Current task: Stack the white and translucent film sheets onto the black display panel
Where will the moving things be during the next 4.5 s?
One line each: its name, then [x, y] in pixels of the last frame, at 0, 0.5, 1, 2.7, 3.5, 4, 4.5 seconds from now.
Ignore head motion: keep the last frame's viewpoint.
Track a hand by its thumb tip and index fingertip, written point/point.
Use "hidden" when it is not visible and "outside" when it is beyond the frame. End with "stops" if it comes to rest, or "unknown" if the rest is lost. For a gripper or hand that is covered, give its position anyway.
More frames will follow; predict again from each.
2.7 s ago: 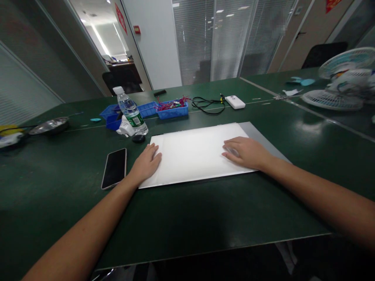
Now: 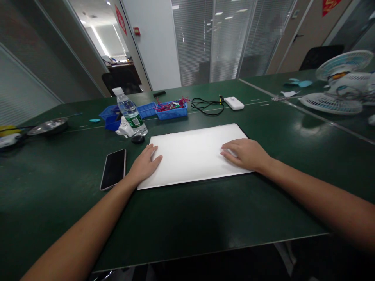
left hand: [161, 156]/[157, 148] [160, 156]/[157, 148] [160, 156]/[157, 148] [160, 157]/[159, 148] [159, 156]/[157, 148] [169, 168]/[171, 158] [176, 173]/[181, 173]
right hand: [222, 153]/[222, 150] [225, 150]/[222, 149] [236, 150]/[229, 144] [247, 124]/[244, 126] [256, 122]/[242, 126] unknown

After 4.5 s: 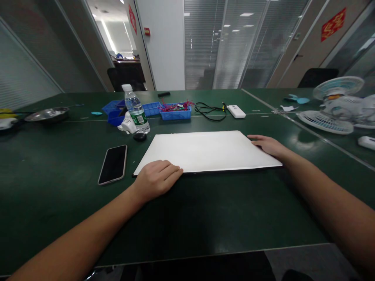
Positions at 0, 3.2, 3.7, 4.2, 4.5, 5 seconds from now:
black display panel: hidden [248, 170] [206, 169] [198, 160] stops
left hand: [179, 173]/[184, 173] [162, 153]/[164, 153] [163, 151]/[163, 148] [165, 157]/[160, 146] [161, 153]/[160, 147] [161, 153]/[162, 149]
right hand: [254, 140]/[250, 139] [298, 217]/[275, 195] [234, 201]/[217, 196] [247, 142]/[247, 132] [250, 142]/[253, 136] [252, 141]/[252, 136]

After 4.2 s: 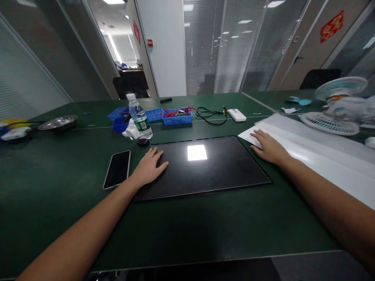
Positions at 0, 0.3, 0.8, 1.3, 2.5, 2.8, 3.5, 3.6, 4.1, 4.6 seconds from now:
glossy white sheet: [319, 158] [319, 158] [313, 161] [317, 163] [249, 162] [233, 162] [222, 163] [215, 163] [207, 164] [203, 164]
left hand: [168, 162]/[162, 151] [163, 158]/[162, 151] [163, 158]/[164, 154] [164, 159]/[165, 156] [166, 161]/[166, 155] [167, 159]/[165, 153] [172, 169]/[168, 153] [173, 168]/[169, 154] [171, 167]/[170, 157] [166, 163]/[167, 157]
right hand: [249, 145]/[248, 135] [252, 145]/[255, 139] [253, 144]/[254, 139] [256, 143]/[256, 136] [241, 151]/[241, 147] [233, 157]/[230, 152] [250, 144]/[248, 147] [246, 147]/[243, 148] [246, 147]/[244, 145] [244, 150]/[241, 147]

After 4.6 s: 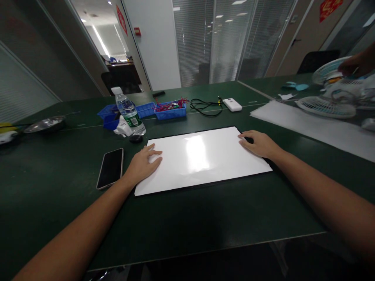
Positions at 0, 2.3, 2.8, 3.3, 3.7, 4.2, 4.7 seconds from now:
translucent film sheet: [313, 126] [299, 135] [296, 137] [293, 139] [292, 138] [294, 132] [282, 123]
right hand: [240, 141]/[237, 138] [319, 131]/[359, 135] unknown

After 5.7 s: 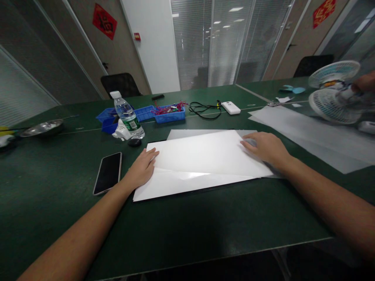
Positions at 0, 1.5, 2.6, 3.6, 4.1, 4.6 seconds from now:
translucent film sheet: [214, 152] [203, 162] [196, 167] stops
left hand: [155, 160]/[161, 153] [160, 159]/[157, 152] [157, 159]/[152, 150] [160, 161]/[155, 151] [159, 159]/[155, 151] [173, 215]/[191, 182]
right hand: [241, 142]/[241, 141] [243, 144]/[242, 137] [236, 148]/[237, 141] [237, 147]/[237, 145] [232, 159]/[223, 149] [228, 171]/[218, 158]

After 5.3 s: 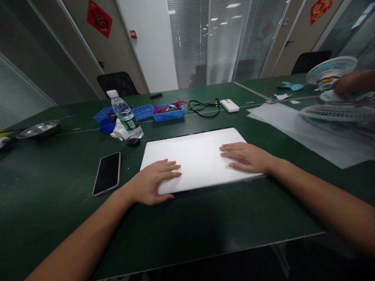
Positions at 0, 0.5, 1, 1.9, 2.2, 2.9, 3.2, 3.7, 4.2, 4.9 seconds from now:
translucent film sheet: [311, 134] [311, 134] [311, 134] [315, 134] [319, 136] [322, 137] [307, 123] [227, 141] [208, 150] [207, 155]
left hand: [170, 198]/[182, 177] [173, 198]/[182, 168] [173, 197]/[182, 169] [174, 195]/[182, 169] [173, 196]/[182, 169] [174, 196]/[182, 169] [173, 196]/[182, 169] [174, 195]/[182, 169] [172, 191]/[178, 173] [152, 154]/[149, 149]
right hand: [229, 167]/[219, 158] [230, 158]/[220, 146] [252, 133]/[255, 122] [267, 134]/[276, 130] [274, 129]/[282, 124] [276, 133]/[283, 134] [285, 122]/[288, 126] [233, 157]/[229, 156] [232, 168]/[226, 168] [249, 137]/[252, 132]

